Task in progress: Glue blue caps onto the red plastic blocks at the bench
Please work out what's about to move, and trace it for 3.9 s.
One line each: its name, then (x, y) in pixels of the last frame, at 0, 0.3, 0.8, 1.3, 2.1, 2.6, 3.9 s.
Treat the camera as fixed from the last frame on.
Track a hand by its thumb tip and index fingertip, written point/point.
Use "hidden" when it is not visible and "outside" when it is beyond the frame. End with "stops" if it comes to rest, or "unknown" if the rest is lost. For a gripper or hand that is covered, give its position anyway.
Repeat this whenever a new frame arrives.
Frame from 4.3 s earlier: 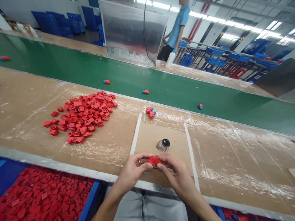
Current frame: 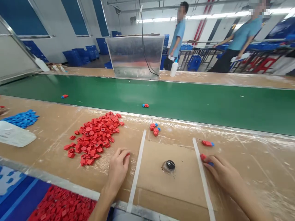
red block assembly with blue cap: (206, 160) (210, 159) (205, 157) (180, 166) (177, 169) (178, 166) (171, 173)
small red plastic block: hidden hidden (126, 161) (155, 174) (154, 176) (157, 176) (159, 178)
left hand: (128, 154)/(131, 152) (129, 160)/(132, 159) (128, 164)/(127, 162) (158, 180)/(156, 169) (157, 181)/(156, 172) (159, 182)/(157, 170) (161, 183)/(161, 173)
right hand: (206, 163)/(205, 163) (212, 161)/(208, 157) (204, 159)/(202, 155) (182, 169)/(177, 163) (178, 172)/(176, 166) (180, 168)/(177, 162) (173, 177)/(170, 171)

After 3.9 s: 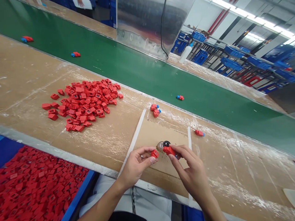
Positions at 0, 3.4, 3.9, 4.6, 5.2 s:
red block assembly with blue cap: (180, 98) hidden (198, 156) (178, 148) (175, 149)
small red plastic block: hidden (130, 126) (143, 143) (150, 156) (150, 157)
left hand: (156, 158)/(156, 150) (130, 126)/(130, 123) (147, 145)/(146, 138) (153, 161)/(152, 152) (153, 163)/(153, 151)

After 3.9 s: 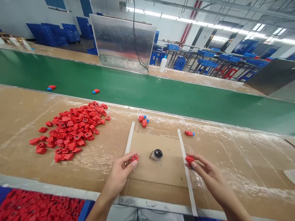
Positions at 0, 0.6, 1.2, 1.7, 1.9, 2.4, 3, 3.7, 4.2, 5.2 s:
red block assembly with blue cap: (189, 161) (168, 156) (166, 158) (166, 158) (165, 158) (166, 157) (167, 152) (150, 169) (148, 171) (148, 172)
small red plastic block: (135, 158) (143, 172) (143, 172) (143, 172) (143, 171) (142, 170) (142, 170) (142, 172) stops
left hand: (138, 160)/(139, 152) (147, 176)/(145, 166) (147, 178)/(146, 165) (146, 178)/(146, 165) (146, 177)/(146, 164) (145, 176)/(145, 163) (144, 176)/(144, 165) (145, 177)/(146, 166) stops
right hand: (192, 162)/(187, 155) (168, 158)/(166, 153) (165, 160)/(164, 156) (165, 160)/(163, 155) (165, 159)/(162, 155) (165, 159)/(163, 155) (166, 156)/(163, 151) (152, 172)/(149, 165) (150, 174)/(147, 168) (153, 174)/(149, 171)

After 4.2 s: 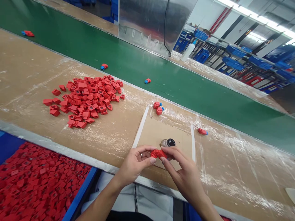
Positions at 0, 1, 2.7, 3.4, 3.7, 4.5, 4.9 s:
red block assembly with blue cap: (147, 81) (147, 81) (147, 81) (176, 83) (197, 88) (204, 152) (185, 148)
small red plastic block: (122, 97) (122, 97) (123, 94) (122, 118) (121, 130) (155, 154) (154, 156)
left hand: (157, 159)/(160, 150) (158, 159)/(156, 148) (131, 96)/(129, 89) unknown

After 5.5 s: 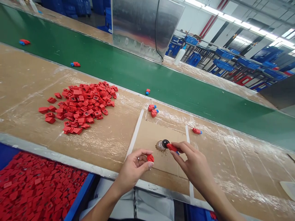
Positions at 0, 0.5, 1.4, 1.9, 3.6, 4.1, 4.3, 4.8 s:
red block assembly with blue cap: (173, 148) (173, 147) (174, 143) (162, 159) hidden hidden hidden hidden
red block assembly with blue cap: (147, 92) (147, 92) (147, 92) (147, 92) (147, 92) (147, 92) (193, 89) (201, 100)
small red plastic block: hidden hidden hidden hidden (111, 102) (114, 118) (115, 124) (132, 127)
left hand: (154, 162)/(153, 154) (154, 162)/(153, 154) (155, 164)/(154, 153) (156, 165)/(155, 155) (112, 105)/(114, 103) (122, 113)/(119, 115) (119, 124)/(116, 124) (134, 130)/(133, 123)
right hand: (172, 149)/(171, 146) (174, 148)/(171, 145) (177, 146)/(177, 136) (164, 162)/(162, 157) unknown

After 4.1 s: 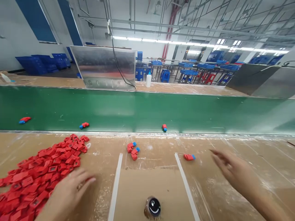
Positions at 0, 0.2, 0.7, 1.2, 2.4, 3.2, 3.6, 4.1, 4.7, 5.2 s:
red block assembly with blue cap: (165, 128) (166, 127) (176, 142) (175, 214) outside (166, 218) (167, 213) (166, 216) outside outside
small red plastic block: (86, 189) (89, 197) (105, 206) outside outside outside outside outside outside outside
left hand: (95, 179)/(95, 179) (94, 197)/(93, 195) (106, 213)/(107, 197) outside outside outside outside outside outside outside
right hand: (213, 158)/(210, 154) (167, 128)/(169, 125) (174, 143)/(171, 140) (178, 220)/(170, 205) outside/(165, 217) outside/(163, 213) outside/(164, 209) outside/(165, 202) outside outside

